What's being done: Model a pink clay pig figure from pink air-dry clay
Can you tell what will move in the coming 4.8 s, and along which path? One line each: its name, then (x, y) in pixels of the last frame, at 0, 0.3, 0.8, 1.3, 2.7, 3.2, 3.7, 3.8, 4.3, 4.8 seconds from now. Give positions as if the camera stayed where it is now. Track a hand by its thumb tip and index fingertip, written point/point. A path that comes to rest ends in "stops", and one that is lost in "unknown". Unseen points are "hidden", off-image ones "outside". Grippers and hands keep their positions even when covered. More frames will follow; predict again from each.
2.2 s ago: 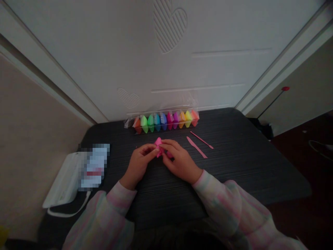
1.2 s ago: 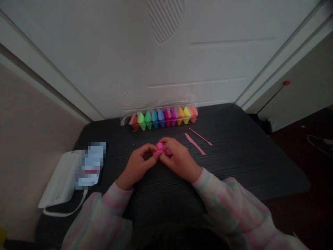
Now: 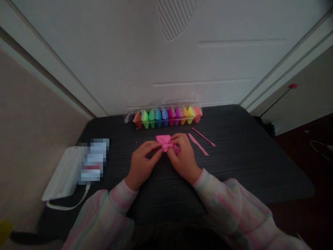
left hand: (162, 151)/(164, 146) (162, 150)/(162, 147) (159, 147)/(159, 145) (160, 149)/(161, 147) (163, 149)/(162, 148) (163, 152)/(160, 153) (162, 148)/(159, 147) (161, 147)/(159, 146) (161, 146)/(159, 145) (156, 147)/(159, 143)
right hand: (170, 146)/(171, 147) (167, 148)/(168, 149) (169, 147)/(168, 145) (167, 145)/(169, 146) (168, 147)/(165, 145) (168, 149)/(164, 135) (167, 148)/(163, 141) (167, 147)/(163, 143) (165, 148)/(163, 152) (165, 151)/(162, 153)

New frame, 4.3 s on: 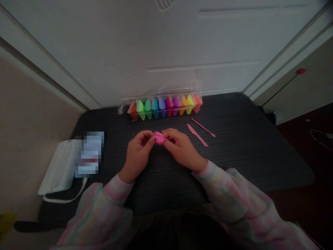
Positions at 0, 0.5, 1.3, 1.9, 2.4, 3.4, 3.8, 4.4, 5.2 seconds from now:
pink clay lump: (160, 138) (159, 139) (159, 136) (160, 139) (162, 140) (162, 138) (161, 141) (164, 143) (165, 143)
clear plastic clay wrapper: (159, 135) (158, 137) (159, 134) (160, 137) (162, 137) (161, 134) (161, 135) (161, 139) (165, 139)
left hand: (157, 138)/(155, 137) (153, 139)/(155, 134) (156, 138)/(158, 135) (156, 140)/(158, 138) (157, 140)/(159, 141) (160, 142)/(158, 135) (160, 144)/(160, 135) stops
right hand: (161, 140)/(160, 144) (161, 143)/(158, 145) (166, 135)/(161, 131) (161, 139)/(160, 135) (167, 142)/(175, 130) (167, 139)/(165, 135) (166, 142)/(161, 139) (164, 145)/(159, 138) (167, 141)/(165, 138)

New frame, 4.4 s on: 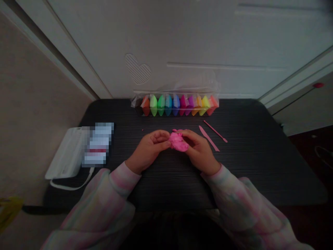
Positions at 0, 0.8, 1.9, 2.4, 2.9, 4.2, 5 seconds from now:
pink clay lump: (178, 142) (178, 142) (178, 152) (162, 154) (163, 158) (169, 139) (166, 142)
clear plastic clay wrapper: (175, 138) (178, 138) (173, 144) (168, 146) (167, 150) (172, 138) (170, 139)
left hand: (173, 145)/(171, 138) (172, 144)/(175, 135) (171, 152)/(173, 147) (168, 144)/(165, 143) (165, 138)/(166, 142) (173, 140)/(174, 137) (169, 144)/(171, 133)
right hand: (177, 144)/(173, 136) (180, 141)/(178, 137) (176, 143)/(171, 141) (173, 147)/(171, 146) (170, 152)/(171, 153) (175, 142)/(173, 139) (175, 144)/(171, 139)

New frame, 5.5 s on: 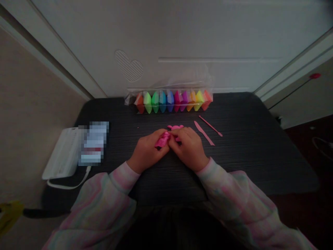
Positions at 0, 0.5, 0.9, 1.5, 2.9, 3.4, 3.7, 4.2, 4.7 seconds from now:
clear plastic clay wrapper: (166, 136) (170, 136) (167, 135) (175, 136) (168, 133) (167, 134) (168, 135) (169, 134) (173, 131)
left hand: (166, 142)/(167, 131) (163, 140)/(167, 132) (162, 141)/(166, 135) (164, 143)/(168, 136) (163, 137)/(162, 137) (164, 138)/(161, 139) (166, 139)/(162, 143) (166, 139)/(162, 140) (164, 137)/(157, 135)
right hand: (171, 138)/(168, 136) (173, 136)/(170, 140) (171, 138)/(167, 137) (178, 127)/(177, 131) (170, 140)/(168, 137) (169, 139)/(168, 141) (168, 141)/(174, 141) (171, 136)/(165, 140) (175, 133)/(172, 134)

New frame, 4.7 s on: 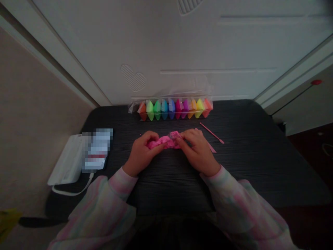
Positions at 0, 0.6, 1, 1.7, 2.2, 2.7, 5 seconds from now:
pink clay lump: (160, 143) (161, 148) (156, 145) (149, 141) (141, 131) (116, 94) (116, 72)
clear plastic clay wrapper: (174, 138) (175, 144) (171, 145) (170, 138) (180, 120) (165, 80) (210, 58)
left hand: (166, 144)/(159, 143) (169, 154)/(164, 147) (165, 150)/(159, 144) (150, 141)/(155, 139) (149, 126)/(142, 130) (115, 79)/(107, 75) (95, 40)/(109, 40)
right hand: (177, 140)/(174, 141) (172, 144)/(178, 158) (169, 154)/(162, 156) (174, 154)/(162, 143) (186, 137)/(176, 117) (163, 120)/(152, 83) (291, 50)/(191, 61)

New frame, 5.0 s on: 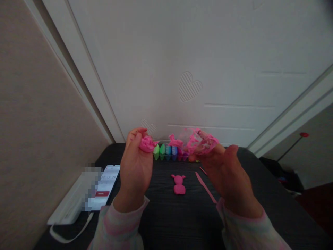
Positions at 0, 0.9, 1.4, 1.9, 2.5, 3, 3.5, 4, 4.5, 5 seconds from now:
pink clay lump: (147, 144) (153, 154) (155, 151) (137, 149) (142, 157) (146, 166) (158, 174) (153, 164) (148, 157) (159, 172)
clear plastic clay wrapper: (196, 142) (184, 149) (181, 153) (163, 154) (170, 152) (176, 151) (183, 151) (185, 154) (180, 155) (187, 153)
left hand: (142, 133)/(147, 130) (147, 136)/(155, 138) (167, 145)/(169, 147) (151, 141)/(151, 146) (161, 150)/(161, 155) (163, 156)/(169, 157) (174, 161)/(180, 160) (181, 168)/(188, 167) (161, 145)/(161, 152) (174, 160)/(176, 162)
right hand: (230, 149)/(187, 139) (205, 156)/(178, 147) (197, 158)/(178, 160) (172, 175)/(164, 161) (180, 153)/(179, 156) (191, 149)/(190, 152) (190, 150)/(189, 150) (192, 150)/(190, 152) (198, 149)/(195, 154) (195, 149)/(194, 152)

